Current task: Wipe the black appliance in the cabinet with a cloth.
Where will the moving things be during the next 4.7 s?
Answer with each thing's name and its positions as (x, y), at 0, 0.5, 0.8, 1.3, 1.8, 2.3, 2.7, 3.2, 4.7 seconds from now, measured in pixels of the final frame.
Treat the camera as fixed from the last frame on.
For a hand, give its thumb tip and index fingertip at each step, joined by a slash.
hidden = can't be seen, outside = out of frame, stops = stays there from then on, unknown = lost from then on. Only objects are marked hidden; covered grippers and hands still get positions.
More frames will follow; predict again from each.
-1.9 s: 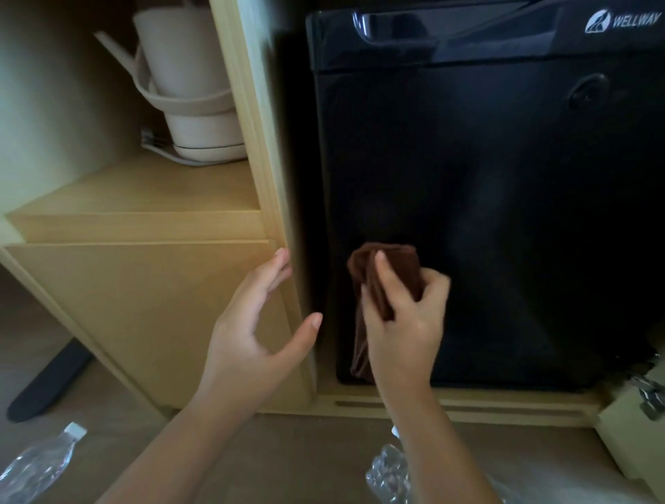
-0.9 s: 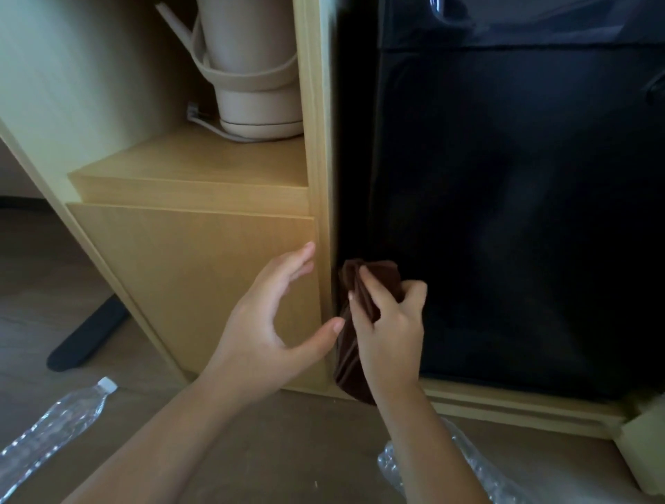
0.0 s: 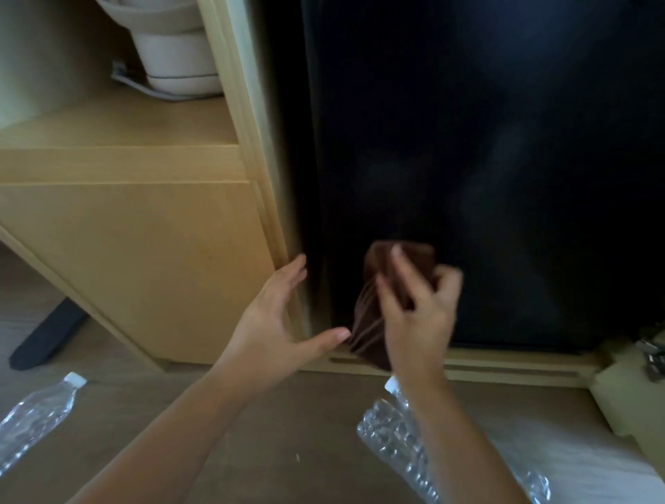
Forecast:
brown cloth: (390, 291) (380, 288) (391, 304) (493, 244) (490, 242) (396, 297) (363, 349) (435, 327) (548, 356)
left hand: (348, 337)/(305, 247) (371, 314)/(316, 225) (390, 296)/(317, 208) (395, 295)/(317, 206) (385, 327)/(320, 224) (373, 350)/(324, 258) (373, 348)/(324, 260) (393, 350)/(323, 260) (401, 340)/(330, 259)
right hand: (381, 276)/(403, 242) (365, 284)/(377, 250) (377, 306)/(383, 271) (484, 221)/(517, 184) (483, 217)/(515, 182) (386, 290)/(399, 260) (350, 346)/(349, 318) (438, 306)/(469, 289) (580, 332)/(602, 327)

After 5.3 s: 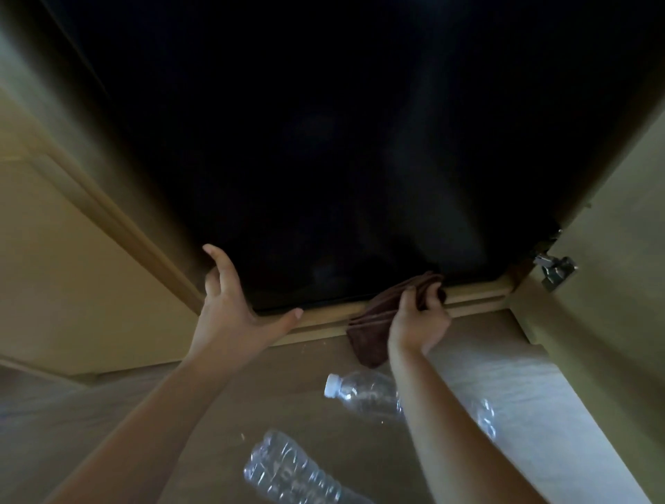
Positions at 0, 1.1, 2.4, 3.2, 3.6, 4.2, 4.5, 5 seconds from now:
brown cloth: (387, 315) (396, 303) (321, 304) (246, 306) (246, 357) (293, 346) (381, 340) (325, 347)
left hand: (302, 308)/(209, 232) (281, 321)/(200, 233) (244, 323)/(198, 243) (208, 327)/(188, 271) (193, 339)/(175, 274) (234, 313)/(205, 266) (279, 306)/(219, 258) (286, 318)/(221, 260)
right hand: (411, 286)/(430, 278) (421, 276)/(444, 272) (329, 282)/(360, 266) (233, 302)/(245, 277) (237, 320)/(248, 304) (284, 319)/(290, 303) (379, 301)/(386, 286) (324, 311)/(329, 300)

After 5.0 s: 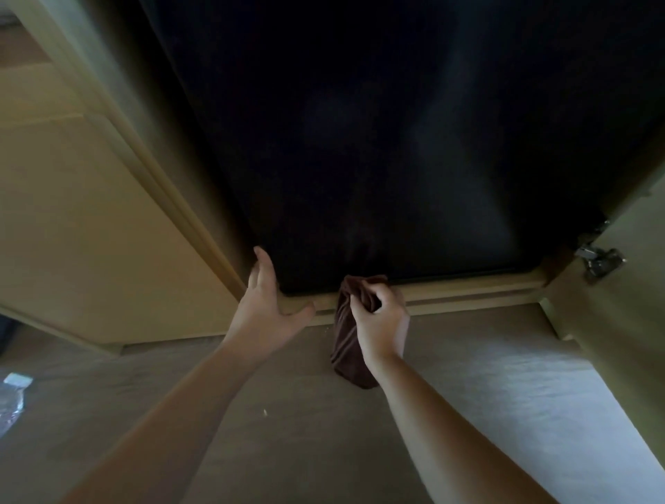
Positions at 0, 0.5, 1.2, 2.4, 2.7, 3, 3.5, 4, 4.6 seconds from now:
brown cloth: (352, 330) (487, 314) (464, 316) (321, 334) (282, 347) (279, 357) (388, 139) (390, 47) outside
left hand: (317, 298)/(254, 237) (327, 296)/(260, 238) (313, 296)/(264, 238) (289, 304)/(262, 240) (287, 303)/(262, 240) (269, 288)/(263, 244) (225, 125)/(177, 64) (189, 31)/outside (169, 5)/outside
right hand: (352, 295)/(357, 283) (500, 273)/(511, 266) (492, 279)/(495, 282) (340, 298)/(352, 295) (298, 303)/(311, 297) (279, 310)/(290, 298) (391, 73)/(423, 7) outside outside

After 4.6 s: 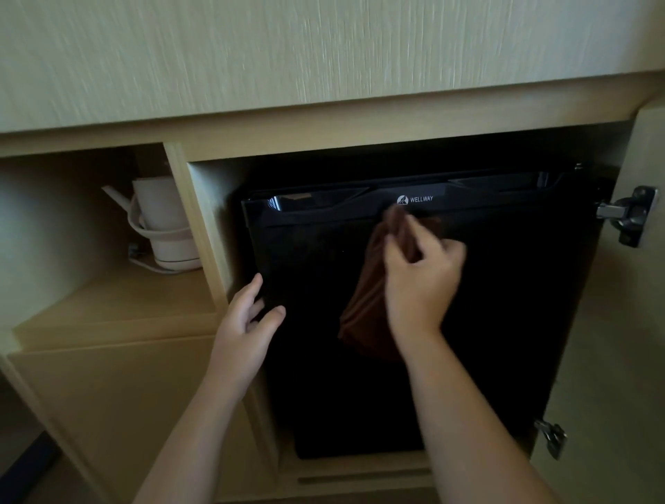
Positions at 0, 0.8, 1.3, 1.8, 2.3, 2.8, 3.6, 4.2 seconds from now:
brown cloth: (378, 283) (369, 263) (298, 266) (264, 279) (290, 299) (446, 301) (512, 267) (521, 261)
left hand: (280, 301)/(261, 266) (239, 305)/(225, 267) (220, 295)/(210, 260) (215, 288)/(206, 257) (235, 288)/(227, 257) (318, 288)/(259, 251) (326, 284)/(263, 239) (324, 282)/(267, 235)
right hand: (389, 235)/(409, 212) (367, 229)/(384, 206) (294, 237)/(304, 213) (253, 273)/(253, 243) (278, 285)/(278, 254) (453, 259)/(472, 238) (531, 217)/(553, 199) (542, 211)/(566, 193)

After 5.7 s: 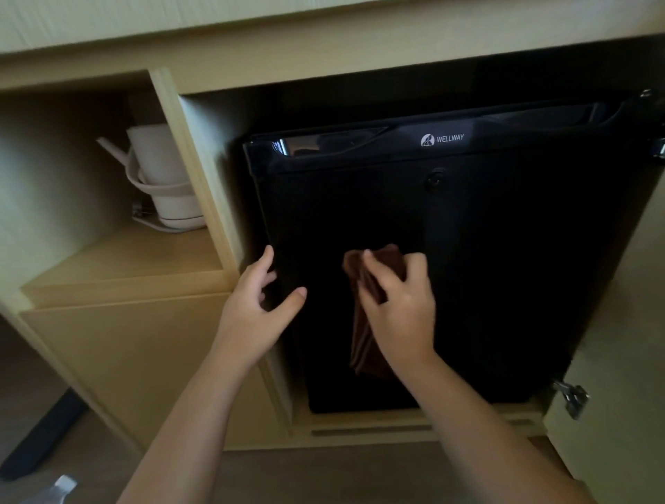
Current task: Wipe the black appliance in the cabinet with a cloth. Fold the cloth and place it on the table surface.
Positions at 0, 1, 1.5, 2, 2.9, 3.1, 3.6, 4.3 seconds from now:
brown cloth: (368, 301) (529, 314) (412, 393) (350, 394) hidden hidden hidden hidden
left hand: (305, 287)/(270, 239) (336, 311)/(271, 250) (321, 344)/(277, 297) (307, 392)/(298, 362) unknown
right hand: (362, 283)/(367, 250) (535, 281)/(553, 257) (393, 362)/(395, 334) (362, 394)/(364, 363) unknown

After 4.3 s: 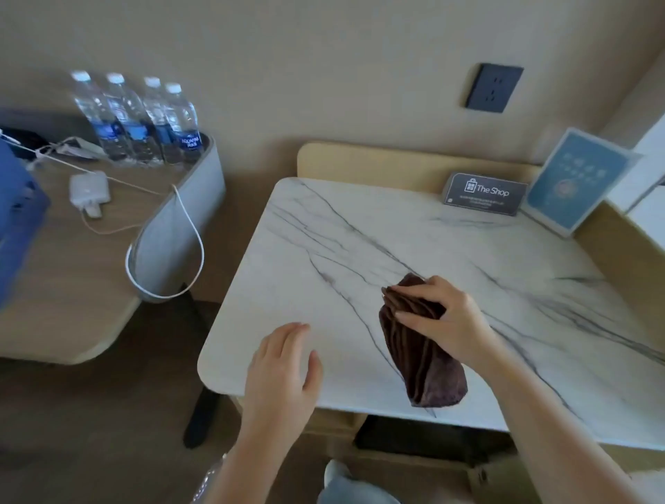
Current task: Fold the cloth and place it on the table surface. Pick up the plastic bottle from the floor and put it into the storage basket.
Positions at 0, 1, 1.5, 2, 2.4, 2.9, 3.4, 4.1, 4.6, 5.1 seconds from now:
brown cloth: (419, 345) (362, 277) (364, 271) (362, 217) (360, 195) (366, 184) (364, 189) (364, 189) (364, 189) hidden
left hand: (313, 360)/(309, 333) (349, 288)/(348, 263) (346, 289)/(355, 261) (346, 224)/(353, 205) (346, 199)/(353, 181) (358, 192)/(353, 178) (356, 270)/(352, 254) outside outside outside
right hand: (393, 316)/(390, 289) (380, 283)/(377, 259) (381, 285)/(377, 261) (374, 226)/(372, 208) (370, 203)/(370, 187) (375, 196)/(377, 181) (390, 282)/(394, 262) outside outside outside

